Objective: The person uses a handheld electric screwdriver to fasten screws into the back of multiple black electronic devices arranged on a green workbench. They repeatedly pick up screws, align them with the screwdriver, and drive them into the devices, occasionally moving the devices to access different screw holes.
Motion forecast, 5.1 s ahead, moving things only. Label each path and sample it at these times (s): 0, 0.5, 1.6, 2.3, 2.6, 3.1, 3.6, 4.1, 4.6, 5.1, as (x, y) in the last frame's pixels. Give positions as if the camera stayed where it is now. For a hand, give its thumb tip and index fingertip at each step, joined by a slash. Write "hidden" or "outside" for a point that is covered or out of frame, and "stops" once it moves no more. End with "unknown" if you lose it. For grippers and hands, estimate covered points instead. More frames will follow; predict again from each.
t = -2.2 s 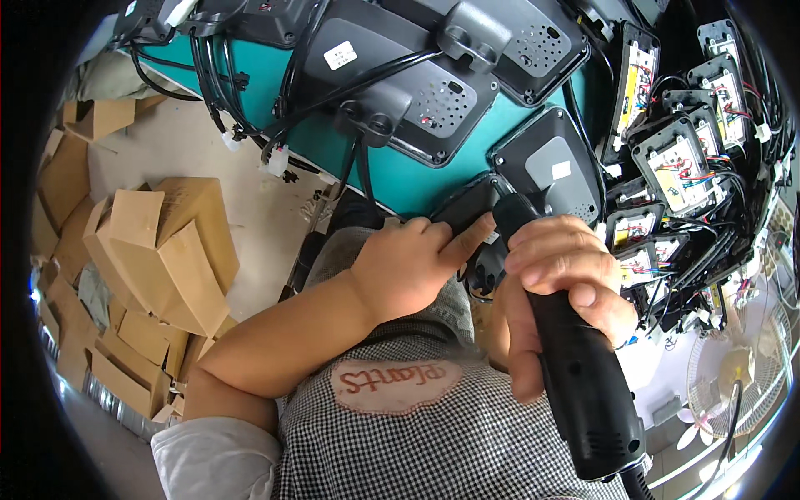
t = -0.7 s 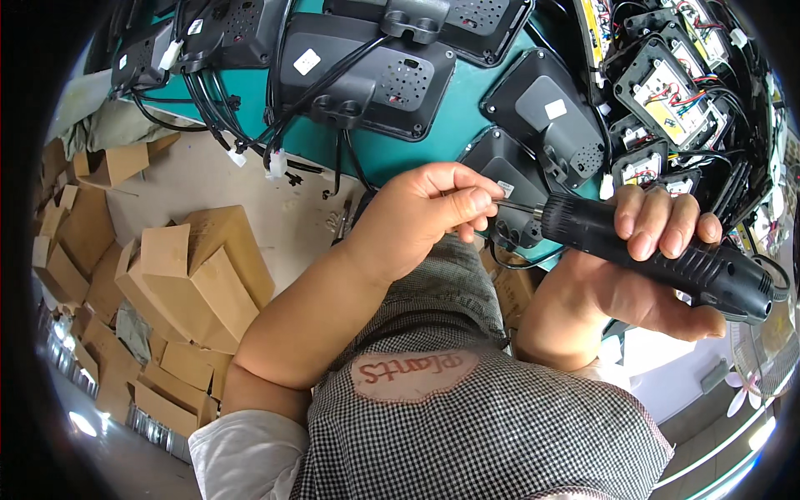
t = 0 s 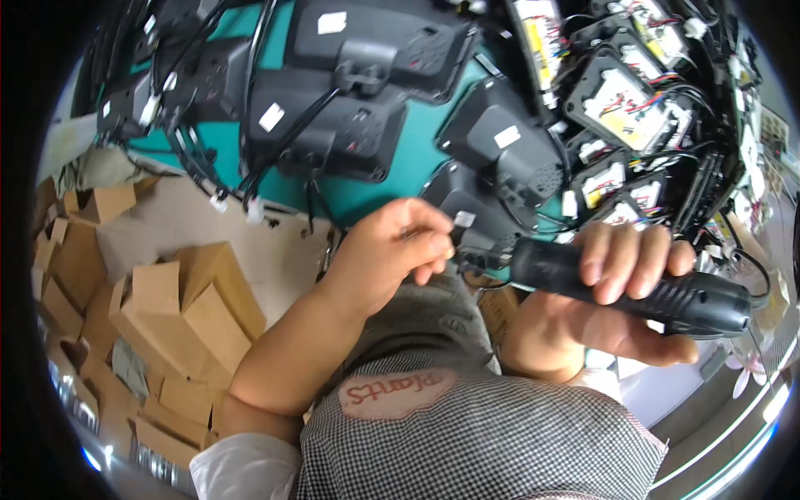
black electric screwdriver: (625, 284) (632, 293) (462, 350) (544, 331) (604, 385) (599, 408) (651, 350) (706, 218) (683, 70) (670, 13)
handful of small silver screws: hidden hidden hidden hidden (362, 273) (358, 311) hidden hidden hidden hidden
left hand: (438, 238)/(446, 233) (469, 264)/(467, 265) (430, 284)/(435, 255) (432, 264)/(442, 233) (316, 222)/(398, 211) (299, 249)/(418, 218) (401, 263)/(418, 258) (308, 251)/(346, 291) (188, 332)/(194, 320) (195, 306)/(205, 315)
right hand: (683, 371)/(686, 261) (697, 366)/(698, 262) (447, 386)/(447, 322) (532, 404)/(557, 264) (659, 484)/(700, 402) (654, 497)/(706, 400) (708, 458)/(759, 317) (791, 291)/(745, 150) unknown

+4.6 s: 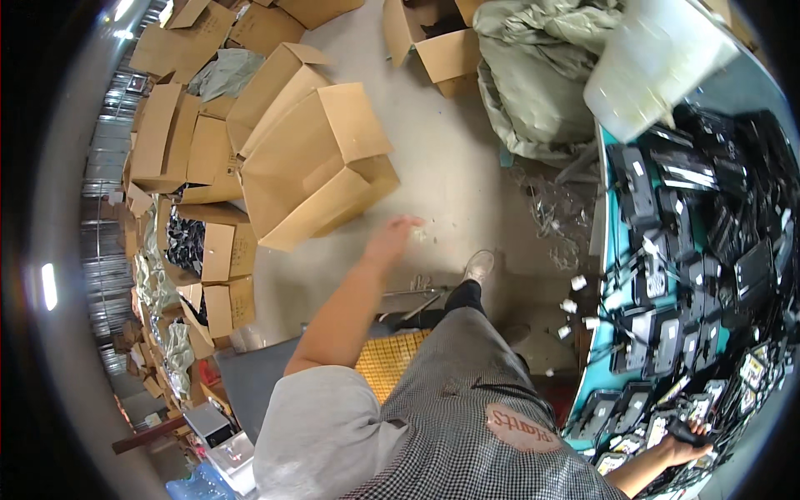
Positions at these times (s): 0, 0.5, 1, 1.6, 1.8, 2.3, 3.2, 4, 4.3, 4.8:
black electric screwdriver: (688, 435) (703, 419) (716, 391) (710, 413) (708, 417) (695, 453) (670, 478) (670, 460) (667, 454) (664, 451)
large open cardboard box: (319, 165) (324, 159) (333, 173) (415, 162) (418, 151) (444, 177) stops
left hand: (411, 221)/(420, 225) (349, 168)/(337, 179) (374, 188)/(371, 191) (500, 195)/(488, 204) (499, 186)/(498, 204) (630, 310)/(640, 334) (648, 417)/(641, 421) (639, 392)/(635, 398) (638, 397)/(630, 403) (606, 340)/(631, 338)
right hand: (710, 444)/(703, 432) (732, 420)/(721, 410) (746, 381)/(732, 376) (740, 413)/(726, 402) (737, 423)/(729, 406) (687, 499)/(717, 444) outside/(694, 475) outside/(694, 459) (660, 497)/(691, 453) (658, 493)/(686, 452)

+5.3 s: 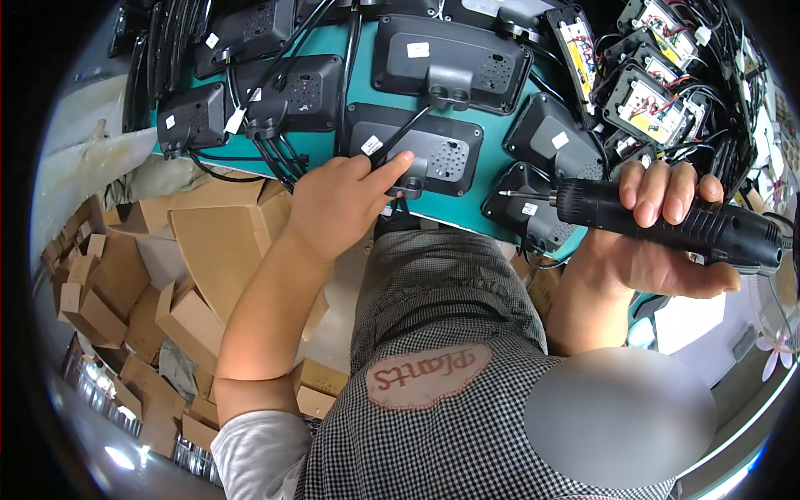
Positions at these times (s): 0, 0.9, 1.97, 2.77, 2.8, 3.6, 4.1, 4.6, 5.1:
black electric screwdriver: (665, 221) (660, 202) (597, 171) (589, 178) (593, 177) (666, 221) (669, 202) (652, 231) (573, 243)
black monitor with bracket and cables: (412, 150) (417, 156) (419, 157) (426, 144) stops
left hand: (378, 196)/(410, 153) (402, 206)/(417, 167) (398, 201)/(417, 166) (406, 195)/(427, 153) (409, 192)/(431, 150) (435, 162)/(514, 160) (498, 198)/(509, 195) (500, 227)/(507, 228) (440, 181)/(421, 142)
right hand: (728, 302)/(720, 181) (729, 279)/(709, 158) (611, 259)/(615, 127) (567, 249)/(581, 122) (581, 242)/(590, 118) (734, 315)/(719, 196) (737, 276)/(714, 152) (723, 304)/(697, 204) (591, 337)/(606, 220)

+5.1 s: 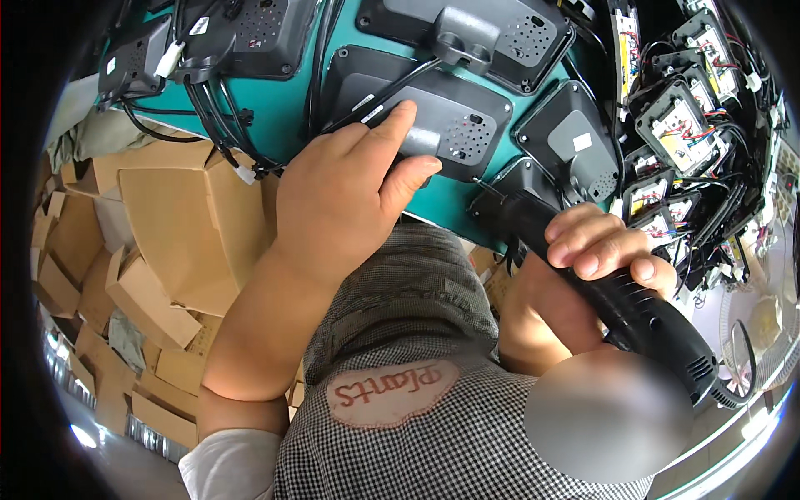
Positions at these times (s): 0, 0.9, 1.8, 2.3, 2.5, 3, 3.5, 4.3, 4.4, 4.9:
black electric screwdriver: (606, 287) (645, 296) (616, 304) (645, 271) (674, 259) outside outside (637, 300) (635, 296) (650, 250)
black monitor with bracket and cables: (419, 115) (420, 106) (420, 106) (420, 106) (420, 106) (422, 112) (413, 112) (319, 118) stops
left hand: (427, 165)/(409, 108) (350, 135)/(422, 141) (394, 213)/(418, 204) (402, 209)/(421, 216) (364, 139)/(366, 98) (391, 140)/(359, 86) (391, 140)/(361, 84) (217, 157)/(343, 102) (213, 160)/(342, 99) (345, 169)/(370, 182)
right hand: (605, 404)/(657, 269) (688, 426)/(729, 293) (680, 452)/(725, 288) (727, 392)/(759, 230) unknown

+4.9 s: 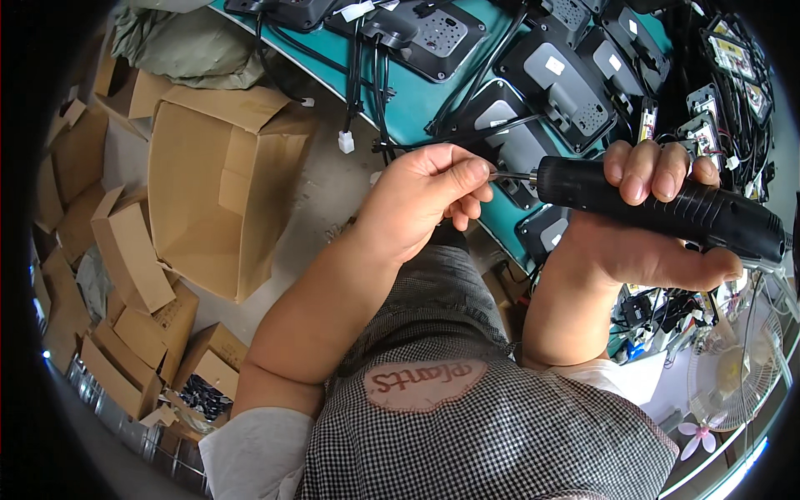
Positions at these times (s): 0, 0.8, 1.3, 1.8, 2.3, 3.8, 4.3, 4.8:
black electric screwdriver: (660, 204) (621, 169) (577, 172) (610, 152) (682, 242) (713, 236) (709, 240) (706, 235)
black monitor with bracket and cables: (506, 137) (494, 131) (493, 123) (499, 151) (522, 173) stops
black monitor with bracket and cables: (559, 87) (559, 87) (559, 87) (559, 87) (559, 87) (570, 99) (556, 115) (550, 116)
left hand: (478, 161)/(485, 176) (447, 157)/(442, 127) (466, 181)/(462, 149) (473, 167)/(470, 141) (480, 127)/(550, 151) (532, 134)/(576, 62) (512, 124)/(571, 85) (514, 126)/(560, 133)
right hand: (728, 304)/(710, 170) (678, 272)/(645, 125) (571, 261)/(566, 104) (663, 232)/(628, 101) (726, 345)/(737, 220) (740, 308)/(753, 228) (733, 306)/(745, 229) (730, 298)/(735, 226)

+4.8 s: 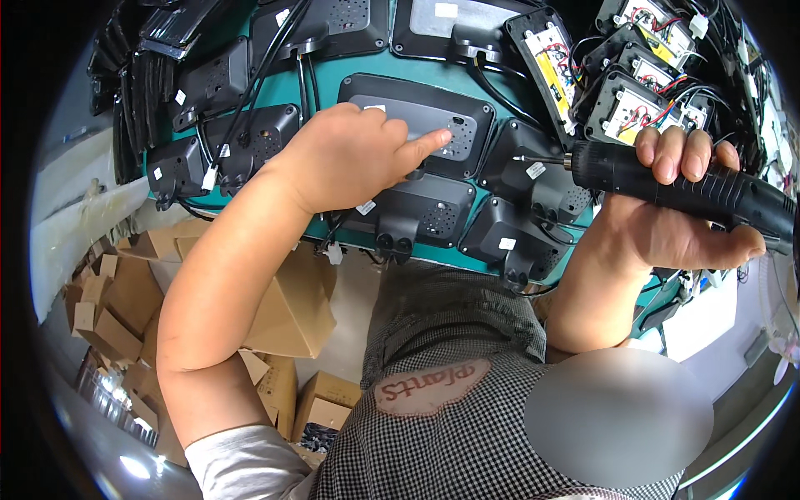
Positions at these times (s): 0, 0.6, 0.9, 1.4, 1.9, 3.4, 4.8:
black electric screwdriver: (685, 185) (679, 178) (658, 157) (622, 163) (643, 130) (606, 221) (532, 275)
black monitor with bracket and cables: (419, 127) (421, 128) (421, 127) (418, 123) (419, 126) (389, 138) (398, 134)
left hand: (390, 162)/(440, 137) (400, 167)/(446, 148) (401, 172)/(447, 145) (402, 167)/(445, 146) (414, 181)/(445, 137) (413, 207)/(427, 214) (422, 185)/(394, 131)
right hand: (750, 276)/(731, 157) (745, 266)/(733, 148) (700, 236)/(675, 101) (546, 218)/(579, 91) (709, 162)/(665, 89) (721, 344)/(682, 165) (518, 354)/(535, 219)

